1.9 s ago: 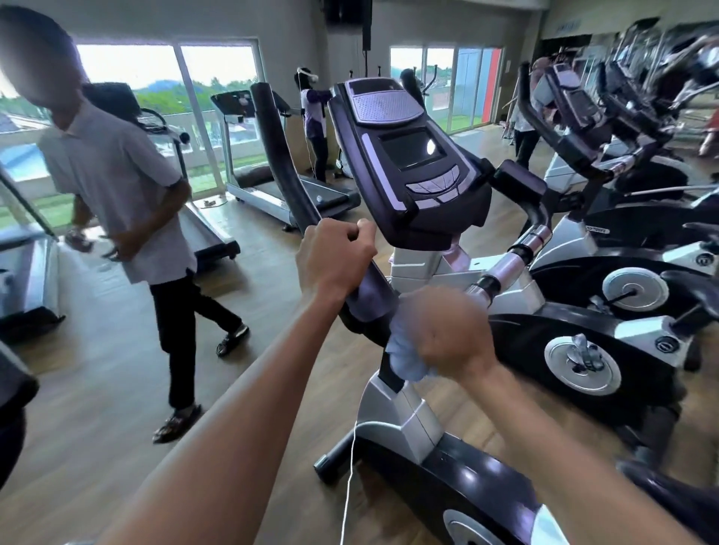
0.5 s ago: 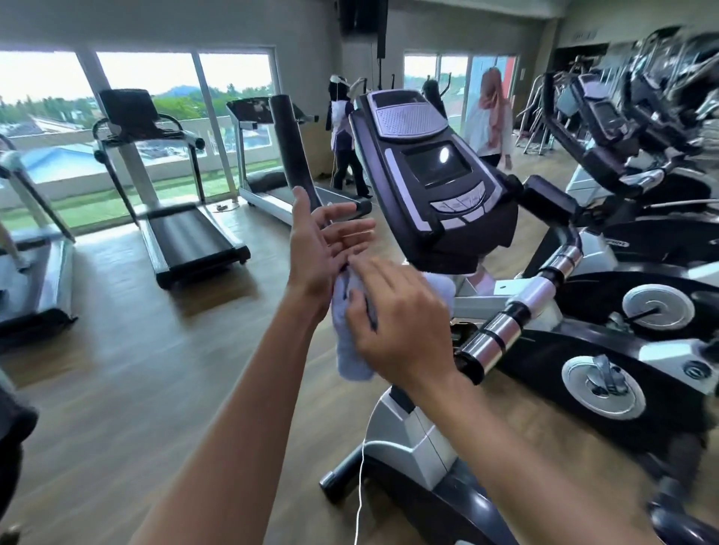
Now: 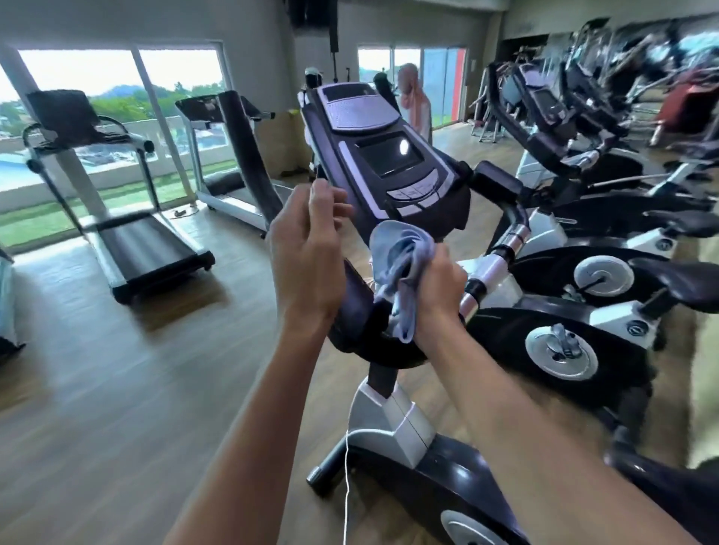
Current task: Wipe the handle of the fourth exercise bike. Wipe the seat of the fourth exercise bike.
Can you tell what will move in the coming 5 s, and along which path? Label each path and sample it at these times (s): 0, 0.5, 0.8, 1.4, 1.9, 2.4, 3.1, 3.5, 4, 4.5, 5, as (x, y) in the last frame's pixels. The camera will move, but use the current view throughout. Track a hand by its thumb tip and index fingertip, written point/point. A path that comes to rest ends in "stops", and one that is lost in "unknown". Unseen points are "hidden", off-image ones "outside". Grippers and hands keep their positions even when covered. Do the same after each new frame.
light blue cleaning cloth: (400, 273) outside outside outside outside outside outside (701, 471) (664, 457) (654, 470) outside
left hand: (316, 181)/(350, 204) outside/(702, 444) outside outside outside outside (697, 426)/(698, 434) (658, 408)/(661, 419) (625, 415)/(611, 428) (608, 419)/(605, 433) outside
right hand: (429, 246)/(417, 250) outside outside outside outside outside outside (667, 448)/(677, 464) (637, 435)/(642, 448) (618, 452)/(625, 445) outside

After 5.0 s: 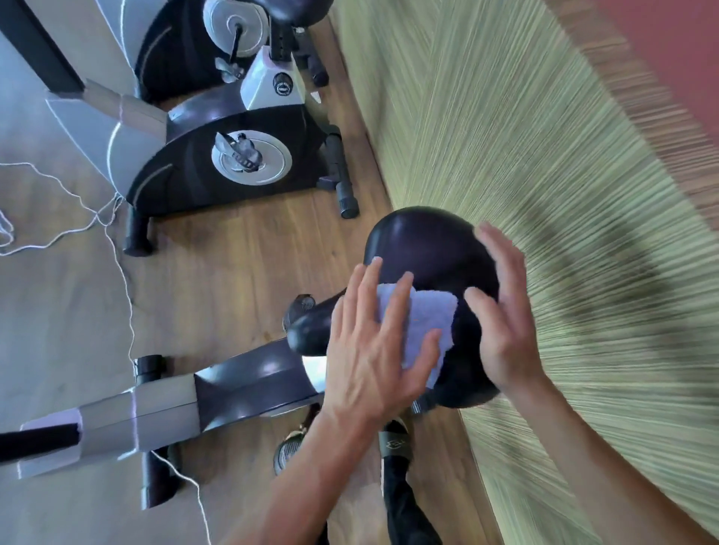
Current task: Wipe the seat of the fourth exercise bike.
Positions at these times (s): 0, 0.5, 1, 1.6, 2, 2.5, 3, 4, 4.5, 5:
light blue cleaning cloth: (411, 330) (469, 345) (482, 374) (515, 329) (512, 329) (386, 308) (413, 324) (418, 269) (400, 264) (443, 259)
left hand: (428, 326)/(401, 281) (507, 361)/(518, 316) (507, 391)/(531, 366) (558, 343)/(556, 336) (546, 343)/(552, 323) (400, 308)/(390, 271) (448, 327)/(441, 290) (450, 264)/(433, 228) (424, 249)/(403, 220) (490, 257)/(479, 225)
right hand: (466, 287)/(475, 236) (572, 289)/(501, 281) (594, 327)/(514, 310) (618, 406)/(533, 369) (610, 387)/(526, 361) (543, 256)/(512, 249) (532, 246)/(501, 245) (506, 227)/(482, 252) (503, 229)/(480, 260) (522, 220)/(474, 249)

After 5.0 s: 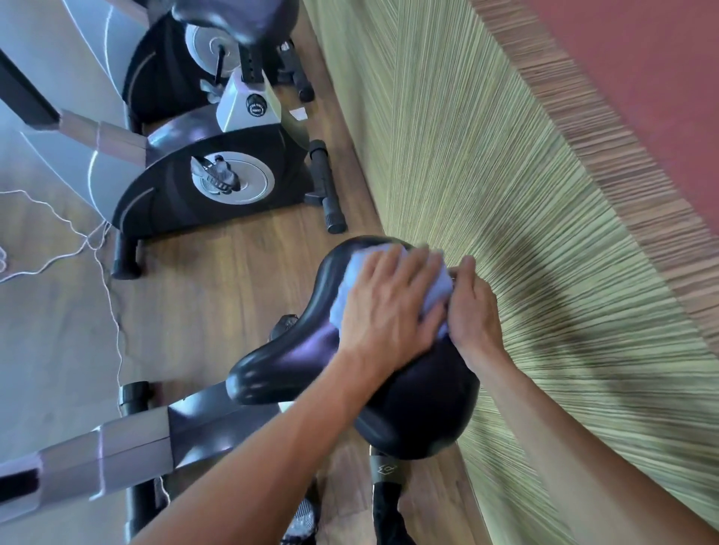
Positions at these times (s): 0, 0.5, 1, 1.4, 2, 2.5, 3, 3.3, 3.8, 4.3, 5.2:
light blue cleaning cloth: (390, 292) (378, 312) (371, 327) (384, 304) (425, 295) (452, 360) (465, 384) (436, 273) (362, 245) (323, 284) (317, 269)
left hand: (438, 290)/(428, 255) (425, 312)/(419, 269) (417, 335)/(416, 290) (431, 306)/(428, 270) (481, 313)/(473, 300) (507, 406)/(496, 391) (491, 445)/(472, 413) (487, 290)/(459, 284) (393, 223)/(379, 236) (335, 261)/(301, 233) (324, 267)/(321, 220)
right hand: (469, 249)/(429, 276) (483, 249)/(437, 272) (483, 247)/(434, 277) (481, 253)/(435, 272) (518, 264)/(459, 278) (577, 343)/(498, 332) (596, 401)/(516, 383) (582, 403)/(503, 385) (482, 241)/(448, 250) (372, 221)/(375, 208) (362, 229)/(376, 207)

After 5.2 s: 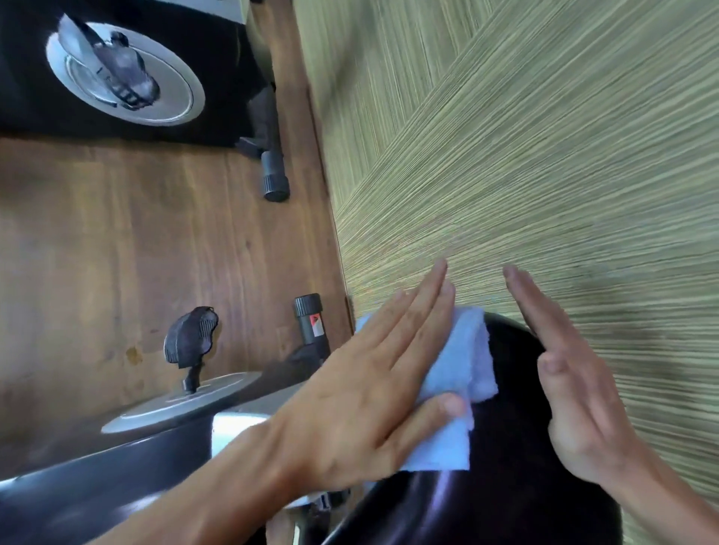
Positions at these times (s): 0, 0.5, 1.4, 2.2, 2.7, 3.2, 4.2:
light blue cleaning cloth: (436, 382) (467, 339) (479, 338) (482, 326) outside outside outside
left hand: (455, 384)/(440, 286) (494, 319)/(494, 254) (505, 338)/(516, 308) (541, 323)/(509, 295) outside/(419, 485) outside/(385, 465) outside
right hand: (541, 338)/(517, 279) (552, 320)/(577, 260) (580, 322)/(548, 283) (579, 322)/(561, 272) (605, 338)/(574, 280) (613, 336)/(569, 283) (632, 482)/(597, 408)

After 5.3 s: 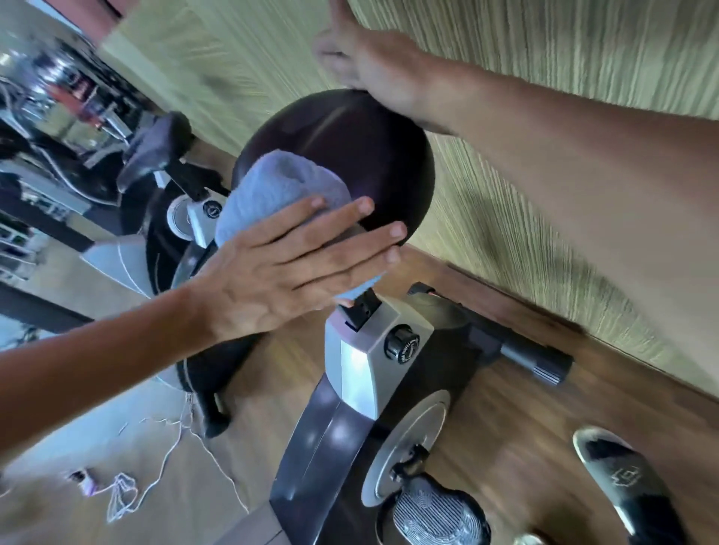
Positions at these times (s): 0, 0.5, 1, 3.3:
light blue cleaning cloth: hidden (364, 135) (383, 121) (226, 245)

